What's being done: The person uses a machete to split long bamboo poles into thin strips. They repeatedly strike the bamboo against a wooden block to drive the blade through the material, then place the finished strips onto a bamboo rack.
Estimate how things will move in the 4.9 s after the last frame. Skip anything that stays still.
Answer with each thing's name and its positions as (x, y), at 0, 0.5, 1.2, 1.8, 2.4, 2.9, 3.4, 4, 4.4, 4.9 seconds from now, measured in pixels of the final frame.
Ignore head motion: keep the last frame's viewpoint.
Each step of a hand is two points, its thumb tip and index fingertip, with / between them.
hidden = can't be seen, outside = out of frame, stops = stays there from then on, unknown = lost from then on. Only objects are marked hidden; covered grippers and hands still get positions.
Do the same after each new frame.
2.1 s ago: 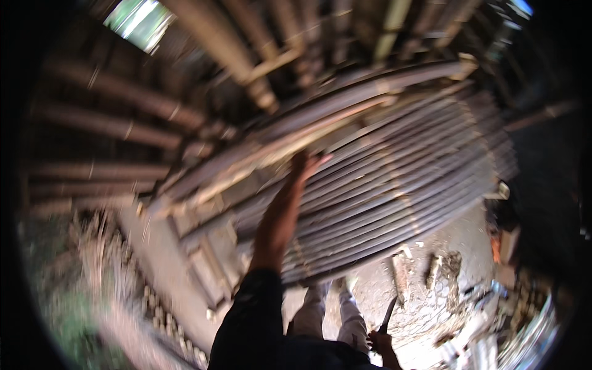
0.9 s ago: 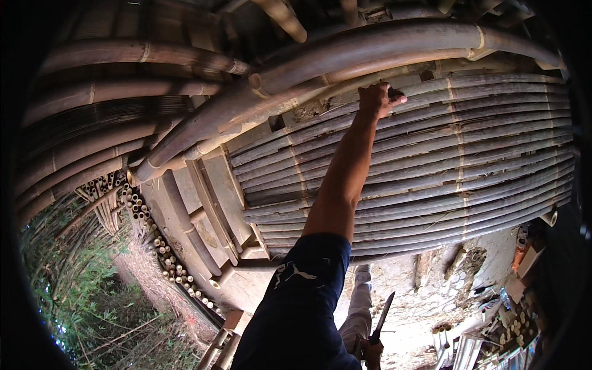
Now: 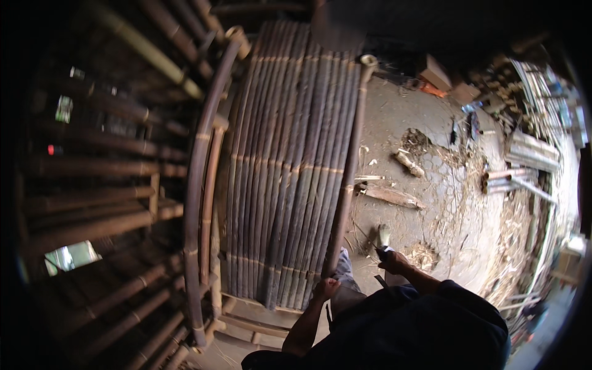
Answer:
short knife with dark handle: (381, 253) (412, 211) (443, 143) (454, 110) (448, 108) stops
machete with black handle: (453, 131) (453, 131) (453, 131) (453, 131) (453, 131) (456, 137) (461, 135) (471, 131) (481, 127) (566, 176)
long bamboo slat: hidden hidden hidden hidden hidden hidden (344, 148) (332, 126) (451, 108) (550, 161)
left hand: (339, 281)/(335, 283) (398, 213)/(398, 217) (444, 184)/(432, 183) (458, 132)/(447, 138) (433, 175)/(430, 177) (430, 182)/(426, 182) (363, 161)/(354, 158) (331, 161)/(328, 159) (443, 154)/(432, 153) (560, 184)/(552, 158)
right hand: (379, 266)/(383, 260) (406, 238)/(405, 228) (475, 166)/(475, 169) (454, 140)/(452, 142) (442, 119)/(443, 122) (450, 146)/(452, 149) (455, 159)/(456, 162) (469, 168)/(468, 167) (480, 150)/(473, 150) (547, 175)/(541, 165)

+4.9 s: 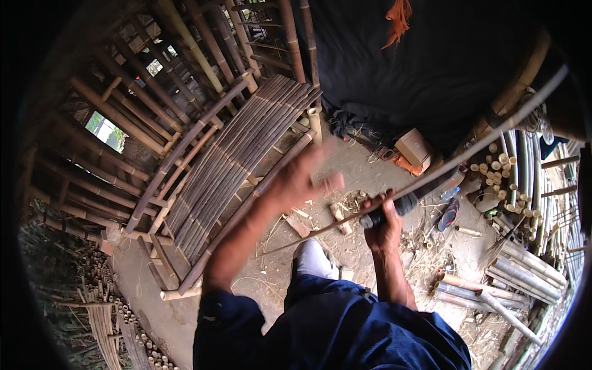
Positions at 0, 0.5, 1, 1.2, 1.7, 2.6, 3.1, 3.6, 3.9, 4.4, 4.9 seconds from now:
machete with black handle: (413, 196) (354, 213) (377, 286) (392, 291) (405, 362) outside outside (394, 347) (335, 291) (384, 362) (387, 352)
long bamboo slat: (407, 190) (254, 288) (233, 359) (301, 336) (343, 348) (379, 326) (393, 347) (393, 289) (335, 231) (398, 364) (361, 314)
right hand: (383, 202)/(383, 192) (295, 243)/(320, 220) (355, 302)/(364, 294) (371, 307)/(378, 300) (379, 363)/(408, 352) (373, 362)/(395, 353) outside/(402, 358) (365, 342)/(379, 331) (337, 286)/(347, 278) (358, 330)/(381, 317) (377, 304)/(403, 289)

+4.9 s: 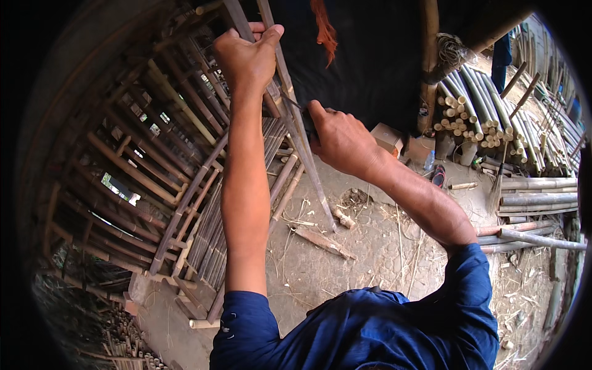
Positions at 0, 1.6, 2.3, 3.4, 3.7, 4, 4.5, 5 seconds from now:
machete with black handle: (298, 107) (308, 182) (324, 204) (318, 217) (291, 217) (324, 231) (225, 165) (281, 152)
long bamboo slat: (291, 116) (271, 144) (266, 146) (249, 159) (215, 153) (162, 212) (210, 161) (272, 161)
thin pale bamboo strip: hidden (280, 125) (244, 166) (242, 177) (208, 167) (170, 232) (191, 167) (218, 187)
left hand: (283, 29)/(266, 28) (294, 147)/(290, 152) (287, 151)/(283, 155) (263, 159)/(261, 164) (179, 133)/(177, 136) (77, 181)/(80, 181) (201, 166)/(196, 169) (210, 194)/(209, 194)
right hand: (319, 140)/(322, 120) (317, 188)/(322, 187) (334, 212)/(336, 214) (336, 225)/(335, 219) (310, 225)/(310, 219) (329, 230)/(332, 231) (218, 198)/(219, 188) (267, 168)/(268, 172)

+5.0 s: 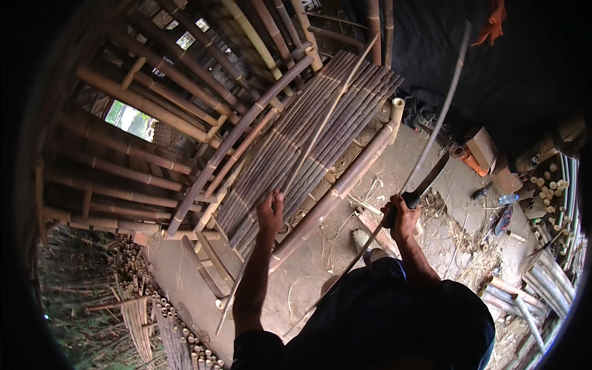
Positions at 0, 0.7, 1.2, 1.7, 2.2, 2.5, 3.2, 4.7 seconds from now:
machete with black handle: (426, 182) (395, 185) (392, 195) (377, 177) (358, 191) (327, 199) (432, 119) (293, 216)
long bamboo slat: (407, 187) (371, 193) (345, 176) (366, 174) (373, 182) (354, 175) (355, 193) (295, 227)
thin pale bamboo strip: (291, 176) (269, 176) stops
left hand: (282, 197)/(277, 192) (323, 165)/(324, 166) (332, 190)/(330, 196) (357, 198)/(360, 192) (372, 202)/(371, 191) (350, 207)/(349, 194) (281, 287)/(286, 261) (293, 267)/(295, 240)
right hand: (395, 197)/(393, 200) (372, 187)/(367, 190) (384, 189)/(393, 194) (383, 196)/(390, 204) (378, 207)/(386, 206) (355, 214)/(367, 207) (428, 141)/(430, 153) (323, 228)/(338, 222)

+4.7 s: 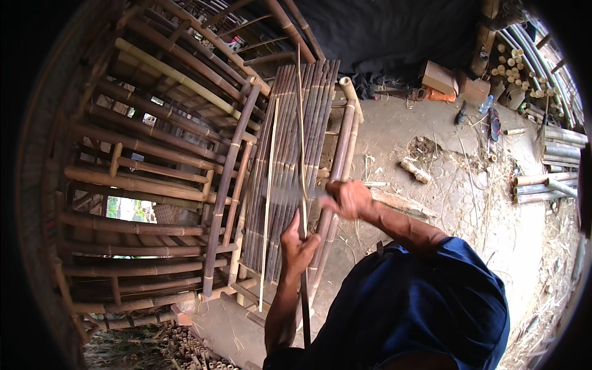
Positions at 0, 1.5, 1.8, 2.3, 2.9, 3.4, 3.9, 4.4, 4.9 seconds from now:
machete with black handle: (298, 196) (405, 150) (410, 119) (381, 146) (375, 151) (419, 73) (383, 116) (378, 159) (422, 102)
long bamboo slat: (303, 203) (378, 193) (399, 163) (376, 171) (374, 181) (405, 174) (389, 158) (380, 172) (390, 190)
left hand: (319, 240)/(309, 217) (380, 218)/(375, 206) (393, 216)/(383, 200) (388, 210)/(379, 193) (383, 240)/(378, 216) (383, 306)/(379, 279) (391, 189)/(392, 178) (383, 212)/(381, 203) (378, 269)/(373, 258)
right hand: (326, 191)/(339, 185) (387, 170)/(385, 178) (400, 129)/(403, 139) (396, 164)/(401, 167) (394, 169)/(403, 172) (426, 90)/(431, 98) (387, 143)/(391, 152) (405, 147)/(409, 146) (429, 101)/(436, 119)

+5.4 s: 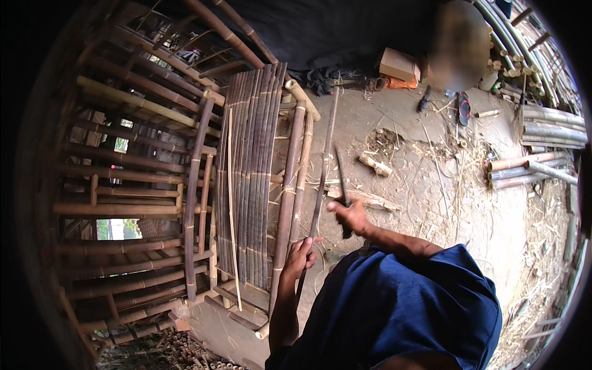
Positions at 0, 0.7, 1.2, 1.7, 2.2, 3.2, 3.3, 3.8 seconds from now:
machete with black handle: (342, 183) (326, 153) (300, 213) (325, 178) (346, 106) (319, 115) (301, 146) (308, 135)
long bamboo slat: (319, 199) (318, 204) (306, 194) (308, 197) (320, 189) (305, 187) (304, 186) (306, 201)
left hand: (307, 239)/(320, 242) (322, 246)/(317, 234) (321, 233)/(313, 220) (321, 254)/(314, 236) (313, 304)/(301, 281) (302, 243)/(307, 231) (301, 249)/(306, 236) (303, 276)/(308, 266)
right hand: (329, 203)/(334, 208) (336, 165)/(348, 165) (321, 218)/(333, 208) (327, 193)/(338, 190) (360, 108)/(360, 130) (330, 129)/(345, 131) (324, 146)/(340, 143) (329, 137)/(343, 137)

